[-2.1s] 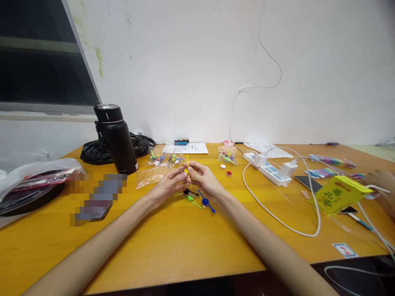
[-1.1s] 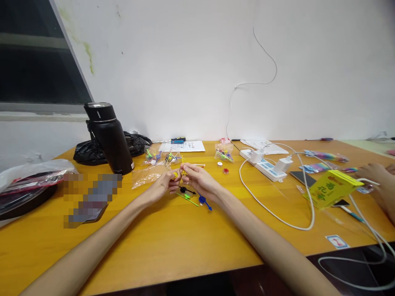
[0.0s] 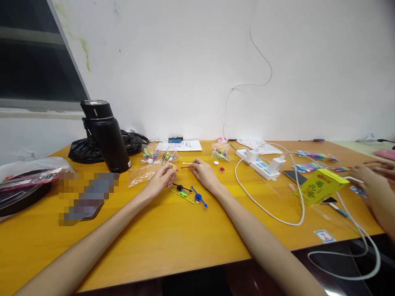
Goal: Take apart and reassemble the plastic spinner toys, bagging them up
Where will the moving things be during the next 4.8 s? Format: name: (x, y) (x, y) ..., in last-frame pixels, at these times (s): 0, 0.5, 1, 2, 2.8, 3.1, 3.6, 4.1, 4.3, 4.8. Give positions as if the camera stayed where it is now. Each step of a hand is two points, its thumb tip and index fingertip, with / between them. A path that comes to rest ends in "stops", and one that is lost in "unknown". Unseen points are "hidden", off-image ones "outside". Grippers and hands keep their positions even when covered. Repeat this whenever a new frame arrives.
yellow spinner disc: hidden (173, 164) (178, 166) hidden (213, 166) stops
black spinner disc: (180, 187) (180, 187) (180, 187) (179, 186) (175, 167) (176, 167) (177, 170) hidden hidden hidden
black spinner stick: (184, 189) (184, 189) (184, 189) (185, 188) (178, 167) (176, 163) (178, 170) (182, 159) (181, 159) (181, 164)
left hand: (179, 169)/(177, 173) (174, 161)/(176, 173) (174, 163)/(174, 178) (184, 189)/(186, 190) (178, 171)/(174, 164) (176, 166)/(174, 163) (180, 170)/(176, 171) (176, 172)/(177, 175) (176, 168)/(173, 168) (174, 164)/(174, 170)
right hand: (192, 169)/(188, 169) (187, 168)/(181, 165) (179, 171)/(181, 166) (203, 163)/(206, 163) (181, 167)/(181, 167) (178, 171)/(175, 161) (179, 166)/(178, 172) (184, 165)/(183, 163) (187, 164)/(184, 161) (184, 166)/(181, 165)

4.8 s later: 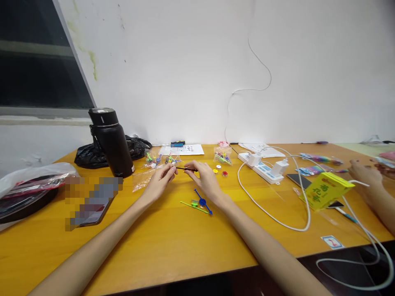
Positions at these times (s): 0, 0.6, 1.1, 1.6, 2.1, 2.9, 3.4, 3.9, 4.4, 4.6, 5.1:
black spinner disc: hidden hidden (168, 177) (174, 174) (179, 171) (224, 158) (225, 162) (226, 167) stops
black spinner stick: (184, 169) (181, 166) (183, 168) (190, 173) stops
blue spinner disc: (202, 202) (202, 202) (202, 202) (202, 202) (202, 202) (202, 202) (204, 207) (196, 184) (185, 171) stops
blue spinner stick: (204, 204) (204, 204) (204, 204) (204, 204) (204, 204) (204, 204) (206, 210) (198, 185) (186, 173) (183, 168) (182, 166)
left hand: (177, 168)/(177, 175) (172, 163)/(172, 175) (174, 165)/(175, 173) (178, 170)/(176, 169) (177, 169)/(181, 167) (188, 188)/(190, 187) (195, 197)/(202, 193) (186, 179)/(191, 173) (178, 172)/(181, 162) (180, 173)/(178, 158) (184, 176)/(185, 168)
right hand: (187, 171)/(184, 169) (188, 168)/(187, 170) (190, 170)/(190, 170) (199, 171)/(197, 171) (181, 177)/(177, 168) (220, 159)/(223, 158) (223, 163)/(224, 163) (199, 163)/(193, 165) (183, 174)/(182, 170) (183, 172)/(181, 168) (185, 172)/(181, 167)

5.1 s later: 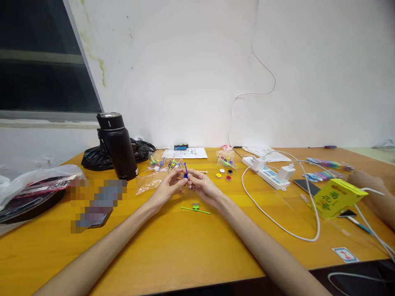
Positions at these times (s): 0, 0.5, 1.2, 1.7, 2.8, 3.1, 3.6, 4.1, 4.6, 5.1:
blue spinner disc: (186, 175) (184, 177) (183, 178) (182, 183) (167, 174) (166, 174) (170, 175) (175, 177) (178, 182) (198, 174)
blue spinner stick: (186, 170) (185, 172) (184, 174) (183, 179) (185, 170) (186, 164) (193, 177) (189, 176) stops
left hand: (187, 179)/(188, 171) (188, 180)/(184, 178) (186, 182)/(184, 182) (184, 184)/(183, 186) (179, 170)/(175, 174) (170, 164)/(169, 170) (175, 170)/(173, 170) (174, 167)/(182, 174) (177, 170)/(185, 183) (184, 182)/(183, 185)
right hand: (188, 175)/(184, 171) (186, 176)/(182, 175) (186, 179)/(183, 181) (184, 182)/(182, 186) (196, 166)/(196, 166) (198, 165)/(198, 165) (201, 172)/(200, 172) (202, 170)/(199, 166) (179, 187)/(179, 180) (193, 172)/(204, 178)

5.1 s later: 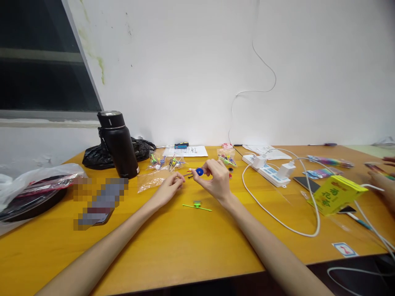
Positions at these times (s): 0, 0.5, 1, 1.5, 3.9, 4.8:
blue spinner disc: (199, 172) (208, 161) (241, 175) stops
green spinner disc: (197, 205) (197, 205) (200, 207) (199, 206) (183, 177) (181, 180)
green spinner stick: (197, 208) (197, 208) (201, 209) (203, 210) (184, 173) (194, 167)
left hand: (186, 180)/(184, 183) (191, 190)/(193, 192) (199, 201)/(200, 201) (198, 207)/(200, 204) (187, 172)/(187, 174) (185, 172)/(185, 182)
right hand: (195, 170)/(205, 176) (204, 161)/(213, 166) (240, 177)/(240, 176) (237, 171)/(235, 169) (186, 175)/(183, 173) (194, 168)/(191, 171)

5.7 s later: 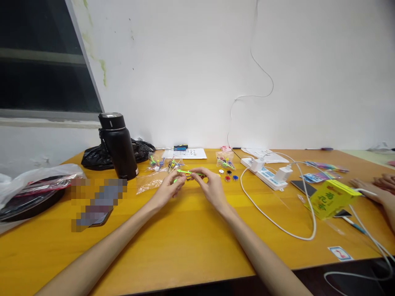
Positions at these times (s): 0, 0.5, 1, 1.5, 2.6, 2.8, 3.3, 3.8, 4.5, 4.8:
green spinner disc: (175, 180) (174, 180) (175, 182) (176, 184) (181, 185) (182, 185) (182, 182) (194, 179) (235, 184) (235, 184)
green spinner stick: (185, 172) (189, 170) (193, 164) (195, 163) (194, 176) (194, 177) hidden hidden (196, 176) (196, 176)
left hand: (187, 177)/(186, 179) (181, 170)/(182, 178) (181, 171)/(185, 179) (182, 175)/(186, 181) (190, 187)/(190, 190) (187, 187)/(189, 187) (187, 185)/(187, 178) (184, 184)/(185, 176) (183, 192)/(189, 194) (183, 191)/(189, 194)
right hand: (192, 175)/(189, 174) (199, 169)/(196, 169) (207, 164)/(205, 165) (209, 164)/(206, 165) (204, 173)/(203, 175) (203, 177)/(202, 178) (192, 180)/(188, 175) (190, 180)/(194, 182) (237, 186)/(238, 186) (235, 185)/(239, 188)

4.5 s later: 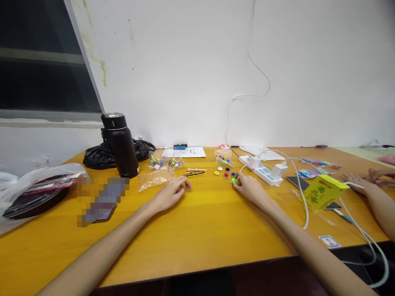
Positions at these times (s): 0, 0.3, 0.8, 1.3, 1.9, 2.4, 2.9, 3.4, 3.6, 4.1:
white spinner disc: (220, 169) (220, 169) (220, 169) (220, 169) (220, 169) (220, 169) (197, 170) (186, 182) (187, 182) (185, 179)
white spinner stick: (196, 169) (196, 169) (196, 169) (196, 169) (196, 169) (196, 169) (196, 169) (196, 169) (197, 168) (199, 160)
left hand: (184, 188)/(190, 190) (184, 188)/(190, 190) (184, 188)/(189, 191) (183, 189)/(189, 193) (186, 189)/(190, 193) (185, 190)/(191, 194) (188, 182)/(189, 177) (189, 179)/(189, 183) (189, 180)/(189, 184) (188, 178)/(186, 178)
right hand: (235, 182)/(237, 182) (233, 182)/(237, 184) (234, 182)/(235, 183) (196, 184)/(196, 186) (193, 186)/(194, 188) (223, 166)/(218, 165) (198, 172)/(196, 168) (209, 169)/(206, 169) (208, 169)/(206, 170) (202, 166)/(202, 168)

